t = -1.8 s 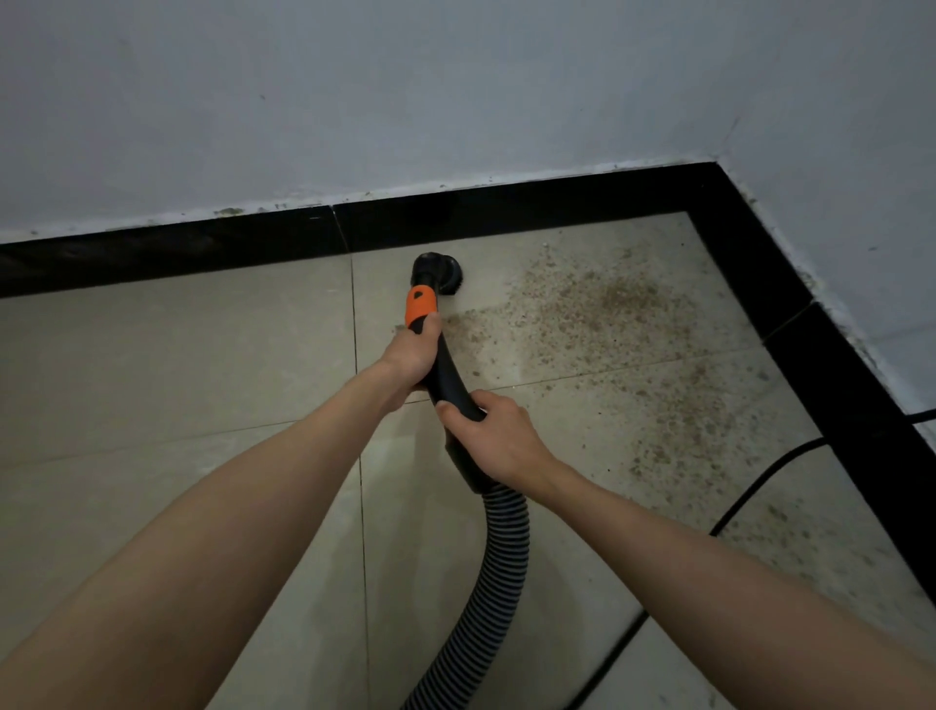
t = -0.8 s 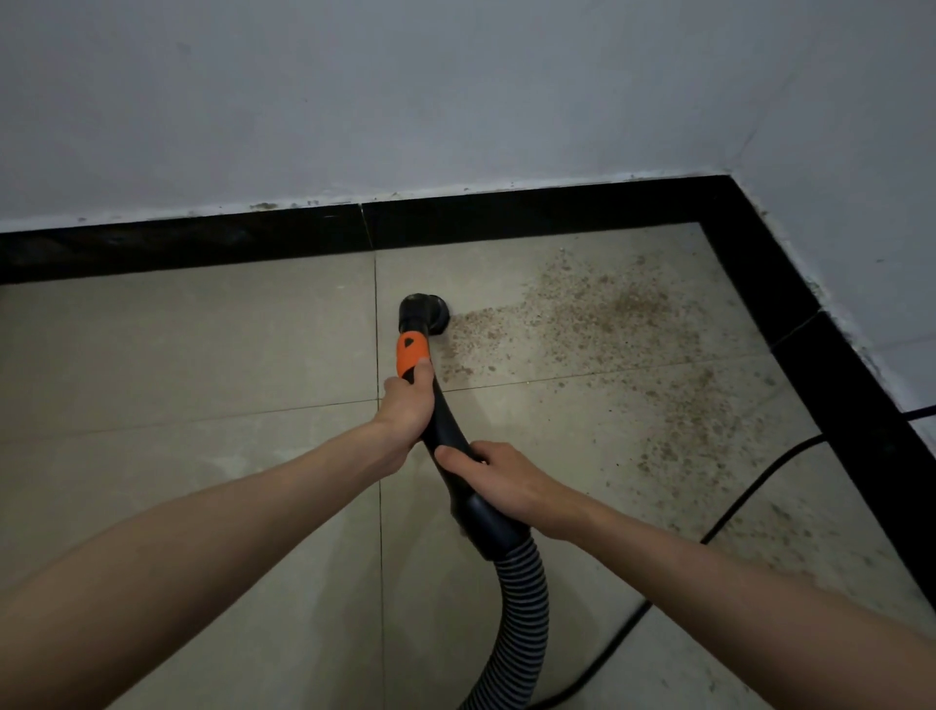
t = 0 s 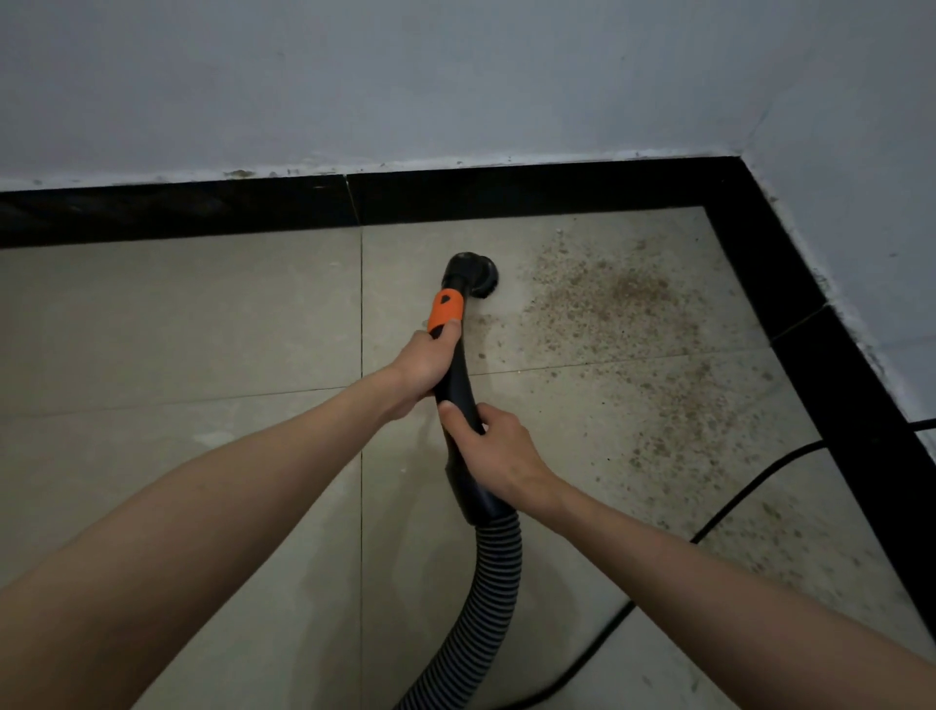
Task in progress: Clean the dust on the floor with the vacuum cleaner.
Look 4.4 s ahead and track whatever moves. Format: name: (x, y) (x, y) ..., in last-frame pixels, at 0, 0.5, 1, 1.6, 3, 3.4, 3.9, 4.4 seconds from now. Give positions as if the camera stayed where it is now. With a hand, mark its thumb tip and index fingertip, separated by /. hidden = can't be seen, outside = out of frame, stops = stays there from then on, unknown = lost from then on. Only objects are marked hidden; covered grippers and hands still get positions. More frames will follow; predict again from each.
black and orange vacuum nozzle with ribbed hose: (459, 400) (393, 464) (429, 461) (492, 453) (482, 477) (470, 470) (458, 526) (535, 601)
left hand: (455, 317)/(451, 347) (360, 366)/(363, 400) (406, 369)/(410, 400) (495, 360)/(481, 391) (476, 384)/(484, 429) (461, 377)/(465, 415) (436, 419)/(446, 455) (514, 479)/(517, 511)
right hand: (442, 397)/(455, 432) (375, 479)/(403, 506) (402, 468)/(428, 498) (473, 452)/(486, 482) (462, 483)/(479, 523) (451, 479)/(466, 525) (438, 540)/(465, 586) (517, 618)/(538, 665)

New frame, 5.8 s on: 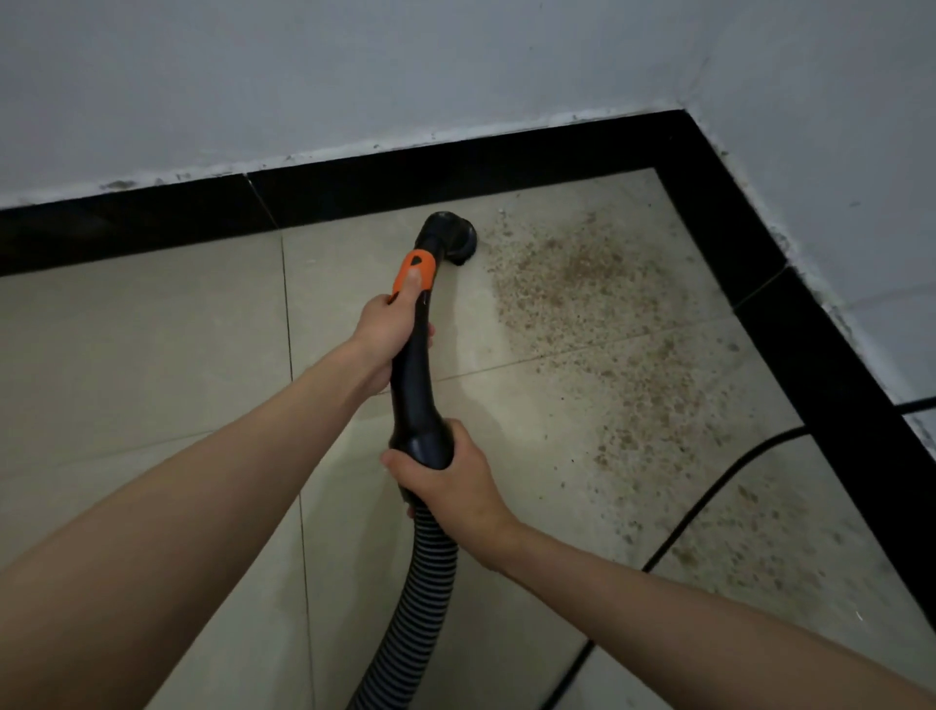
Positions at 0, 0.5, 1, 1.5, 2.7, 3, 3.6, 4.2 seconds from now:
black and orange vacuum nozzle with ribbed hose: (417, 417) (486, 363) (525, 350) (577, 321) (632, 295) (640, 314) (650, 312) (670, 341)
left hand: (417, 269)/(425, 310) (455, 248)/(460, 277) (508, 245)/(513, 272) (583, 217)/(568, 250) (651, 203)/(629, 238) (664, 225)/(639, 250) (691, 237)/(673, 263) (724, 242)/(693, 266)
right hand: (379, 457)/(407, 438) (463, 377)/(481, 366) (514, 360)/(520, 357) (571, 320)/(573, 327) (632, 288)/(631, 305) (641, 305)/(640, 324) (647, 311)/(636, 320) (689, 316)/(636, 338)

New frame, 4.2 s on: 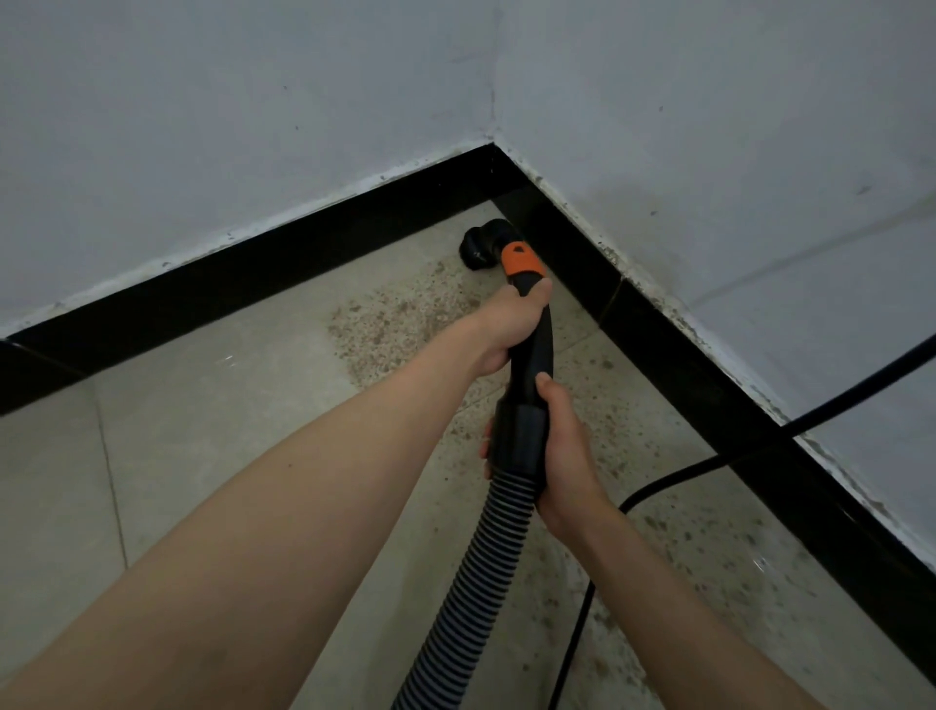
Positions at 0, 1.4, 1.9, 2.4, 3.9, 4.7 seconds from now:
black and orange vacuum nozzle with ribbed hose: (525, 395) (432, 431) (352, 479) (334, 498) (502, 423) (540, 422)
left hand: (546, 279)/(533, 304) (413, 315)/(411, 336) (302, 382)/(336, 392) (274, 398)/(301, 421) (479, 320)/(481, 349) (545, 313)/(515, 333)
right hand: (526, 373)/(488, 404) (418, 422)/(394, 473) (334, 500)/(344, 534) (300, 544)/(323, 557) (494, 439)/(501, 460) (531, 432)/(531, 450)

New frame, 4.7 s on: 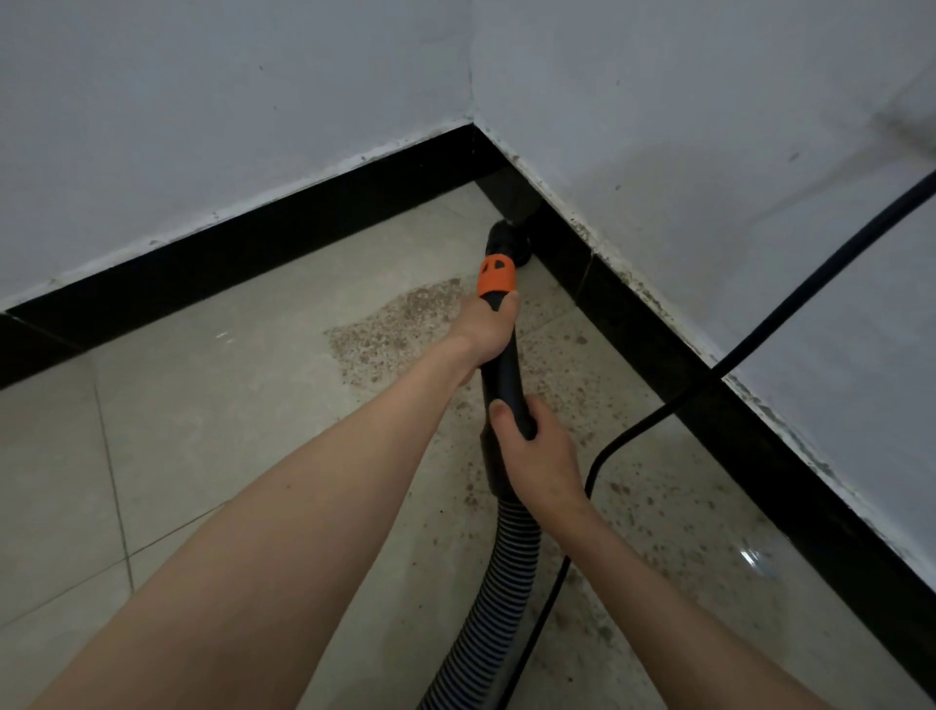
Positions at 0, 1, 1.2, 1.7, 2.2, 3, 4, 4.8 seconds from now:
black and orange vacuum nozzle with ribbed hose: (505, 391) (519, 419) (502, 426) (436, 455) (360, 471) (337, 550) (410, 498) (489, 436)
left hand: (512, 287)/(487, 309) (524, 296)/(509, 326) (504, 304)/(495, 337) (421, 326)/(423, 357) (334, 363)/(362, 390) (298, 427)/(314, 456) (392, 376)/(399, 409) (488, 322)/(483, 357)
right hand: (491, 397)/(491, 415) (513, 399)/(474, 444) (494, 411)/(457, 462) (420, 449)/(390, 510) (346, 486)/(347, 527) (307, 594)/(344, 590) (390, 527)/(416, 540) (467, 450)/(482, 467)

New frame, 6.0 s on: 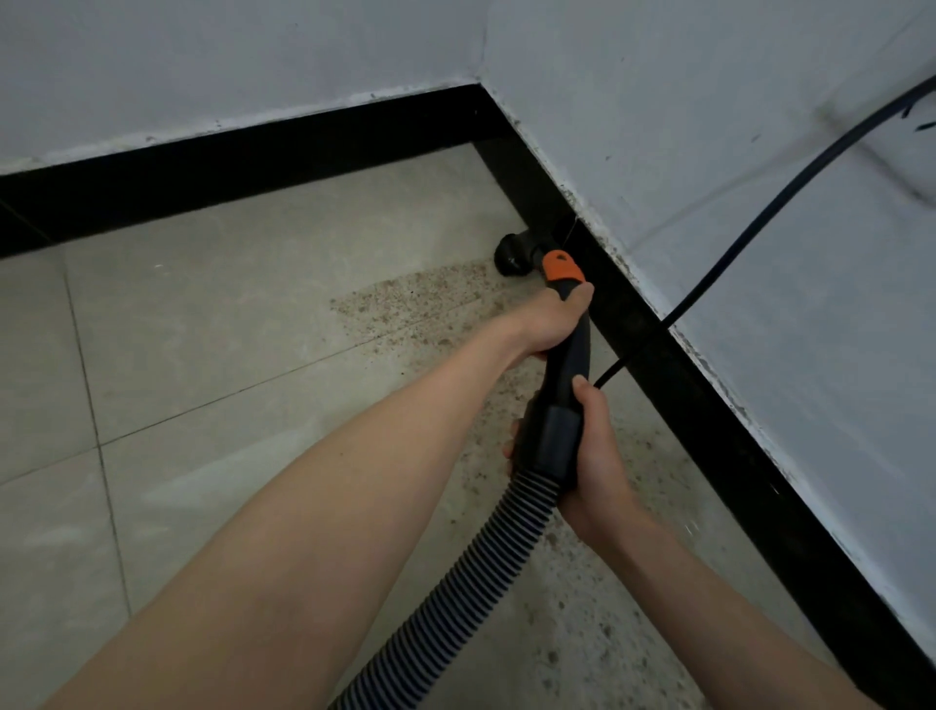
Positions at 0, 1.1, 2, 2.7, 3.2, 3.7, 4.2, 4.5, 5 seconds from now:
black and orange vacuum nozzle with ribbed hose: (559, 395) (458, 423) (330, 459) (288, 529) (326, 526) (391, 503) (426, 483) (446, 460) (486, 405)
left hand: (586, 284)/(571, 318) (466, 301)/(471, 333) (330, 346)/(346, 371) (283, 413)/(281, 432) (296, 425)/(303, 443) (379, 395)/(369, 416) (426, 374)/(413, 396) (455, 355)/(438, 377) (507, 312)/(479, 329)
right hand: (565, 373)/(519, 408) (448, 407)/(410, 455) (303, 477)/(290, 527) (238, 581)/(281, 577) (306, 579)/(357, 575) (378, 541)/(403, 554) (414, 508)/(429, 532) (432, 478)/(442, 511) (474, 415)/(478, 450)

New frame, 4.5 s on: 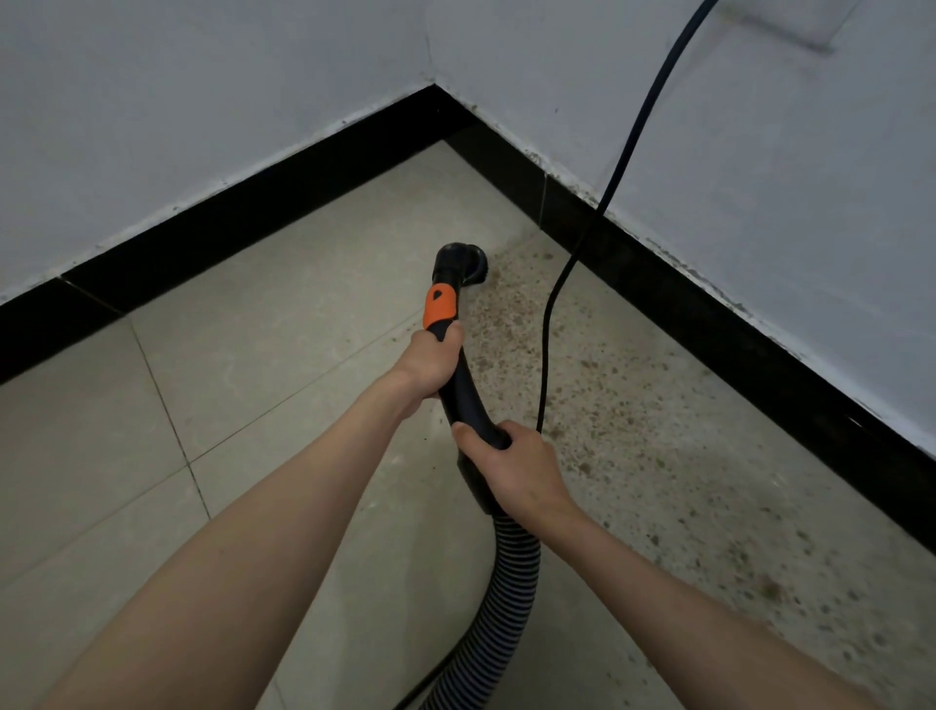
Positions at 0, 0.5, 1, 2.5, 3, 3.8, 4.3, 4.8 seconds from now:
black and orange vacuum nozzle with ribbed hose: (468, 410) (495, 357) (507, 364) (593, 404) (571, 425) (521, 442) (467, 438) (389, 463)
left hand: (457, 318)/(450, 345) (496, 272)/(479, 297) (507, 278)/(490, 304) (599, 296)/(601, 336) (569, 322)/(574, 353) (512, 341)/(520, 376) (443, 337)/(437, 364) (357, 357)/(353, 375)
right hand: (454, 420)/(471, 450) (481, 363)/(493, 394) (492, 370)/(508, 400) (591, 375)/(550, 434) (564, 408)/(530, 469) (514, 437)/(491, 505) (452, 442)/(452, 512) (373, 492)/(394, 536)

